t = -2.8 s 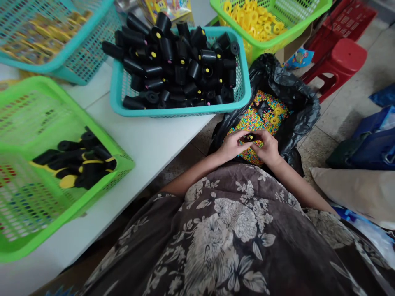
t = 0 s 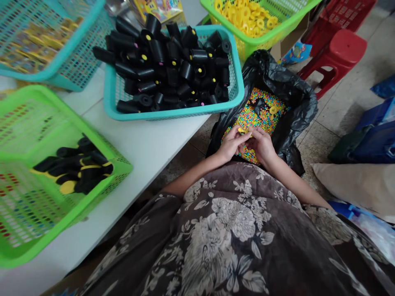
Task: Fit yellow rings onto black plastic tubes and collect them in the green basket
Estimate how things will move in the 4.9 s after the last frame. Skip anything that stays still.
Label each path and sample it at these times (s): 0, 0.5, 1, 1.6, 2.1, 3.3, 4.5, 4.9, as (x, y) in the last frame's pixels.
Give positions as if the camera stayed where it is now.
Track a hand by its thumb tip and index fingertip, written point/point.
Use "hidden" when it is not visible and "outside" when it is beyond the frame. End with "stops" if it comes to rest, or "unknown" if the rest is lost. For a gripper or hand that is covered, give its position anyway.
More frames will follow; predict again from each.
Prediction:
black plastic tube: (242, 136) (242, 139) (243, 136) (244, 140) (244, 141) (240, 145) (32, 174) hidden
yellow plastic ring: (243, 130) (242, 134) (244, 130) (246, 132) (247, 134) (244, 137) (34, 159) (73, 156)
left hand: (253, 132)/(243, 136) (253, 136)/(243, 138) (255, 134)/(245, 136) (245, 132)/(243, 141) (246, 130)/(243, 141) (240, 124)/(246, 145) (46, 150)/(47, 153) (184, 143)/(180, 140)
right hand: (248, 128)/(250, 133) (250, 133)/(253, 134) (249, 127)/(253, 134) (246, 137)/(244, 132) (245, 138)/(245, 133) (233, 151)/(240, 137) (210, 106)/(212, 99) (218, 93)/(219, 78)

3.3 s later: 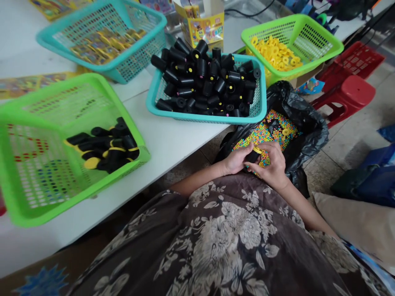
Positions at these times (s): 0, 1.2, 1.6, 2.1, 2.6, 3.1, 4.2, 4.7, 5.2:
black plastic tube: (252, 156) (78, 145) hidden hidden hidden hidden hidden hidden hidden
yellow plastic ring: (257, 150) (84, 133) (109, 136) stops
black plastic tube: hidden hidden (251, 100) (261, 159) (251, 153) (253, 149) stops
left hand: (256, 137)/(257, 158) (97, 127)/(93, 131) (207, 145)/(204, 141) (245, 155)/(245, 152) (245, 153)/(248, 157) (253, 155)/(256, 147) (259, 158)/(254, 151) (263, 158)/(254, 153) (263, 156)/(254, 151)
right hand: (245, 161)/(255, 149) (230, 117)/(233, 111) (244, 108)/(246, 97) (261, 161)/(257, 157) (254, 158)/(250, 153) (255, 154)/(257, 149) (258, 146)/(258, 150) (256, 144)/(259, 149) (257, 140)/(260, 151)

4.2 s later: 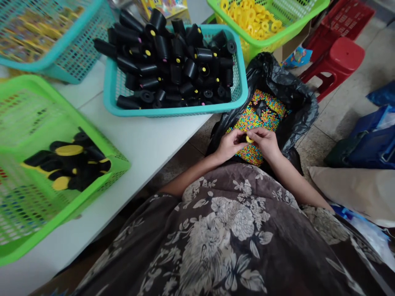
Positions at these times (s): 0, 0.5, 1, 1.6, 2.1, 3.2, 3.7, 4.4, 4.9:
black plastic tube: (243, 139) (243, 139) (244, 139) (244, 138) (244, 140) (228, 141) hidden hidden hidden
yellow plastic ring: (249, 139) (248, 138) (247, 136) (247, 135) (249, 134) (234, 138) hidden hidden hidden
left hand: (249, 145)/(245, 139) (254, 144)/(244, 141) (254, 143)/(244, 139) (253, 141)/(243, 138) (250, 134)/(244, 140) (243, 146)/(235, 142) (117, 112)/(89, 108) (156, 86)/(143, 89) (152, 84)/(136, 82)
right hand: (246, 133)/(248, 137) (245, 131)/(248, 136) (245, 127)/(250, 138) (246, 127)/(246, 138) (245, 127)/(247, 135) (243, 134)/(239, 134) (237, 137)/(241, 139) (238, 137)/(241, 139) (241, 134)/(243, 138)

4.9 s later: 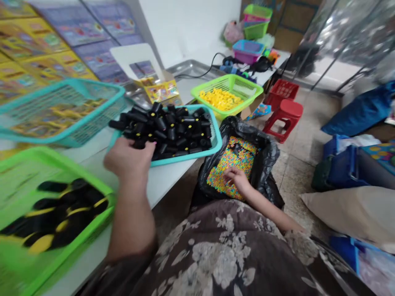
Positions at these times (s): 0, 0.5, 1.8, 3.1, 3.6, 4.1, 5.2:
black plastic tube: (138, 145) (228, 169) (228, 176) (221, 173) (219, 173) (218, 172) (220, 176)
handful of yellow rings: hidden hidden hidden hidden hidden (216, 92) (235, 170)
left hand: (148, 143)/(137, 144) (232, 174)/(230, 169) (229, 167)/(228, 173) (224, 169)/(223, 172) (220, 168)/(220, 174) (219, 167)/(219, 174) (222, 170)/(218, 175)
right hand: (223, 172)/(226, 174) (228, 175)/(229, 169) (223, 180)/(225, 173) (234, 142)/(232, 139) (215, 109)/(212, 98) (217, 102)/(216, 97) (241, 165)/(240, 163)

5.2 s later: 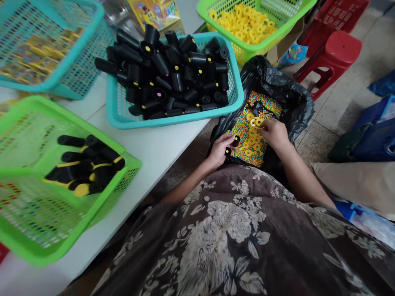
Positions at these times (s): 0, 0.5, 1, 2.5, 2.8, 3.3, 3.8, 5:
handful of yellow rings: (253, 136) (253, 125) stops
left hand: (238, 135)/(232, 139) (238, 134)/(235, 139) (241, 134)/(237, 138) (249, 143)/(243, 141) (250, 142)/(242, 142) (248, 140)/(239, 140) (247, 136)/(236, 137) (241, 129)/(234, 139)
right hand: (259, 130)/(257, 128) (253, 125)/(253, 121) (246, 136)/(245, 134) (242, 132)/(248, 135) (241, 133)/(248, 136) (239, 132)/(248, 137) (239, 128)/(245, 138) (234, 139)/(239, 132)

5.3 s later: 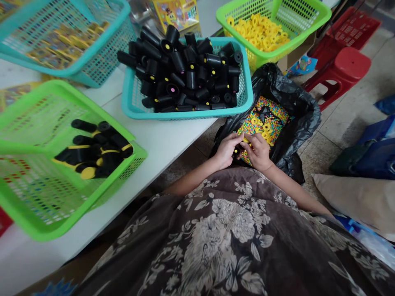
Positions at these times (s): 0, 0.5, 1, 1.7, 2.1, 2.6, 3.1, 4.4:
black plastic tube: (236, 150) hidden hidden hidden (230, 153) (228, 141) (238, 139) (240, 145)
left hand: (248, 131)/(239, 142) (254, 149)/(249, 135) (250, 151)/(244, 140) (91, 138)/(30, 139) (228, 126)/(238, 139) (229, 125)/(230, 134) (242, 144)/(240, 135) (248, 148)/(242, 146)
right hand: (240, 142)/(239, 136) (252, 136)/(251, 136) (241, 152)/(243, 139) (237, 145)/(239, 144) (229, 161)/(227, 149) (246, 136)/(244, 135) (237, 143)/(238, 138) (244, 142)/(244, 144)

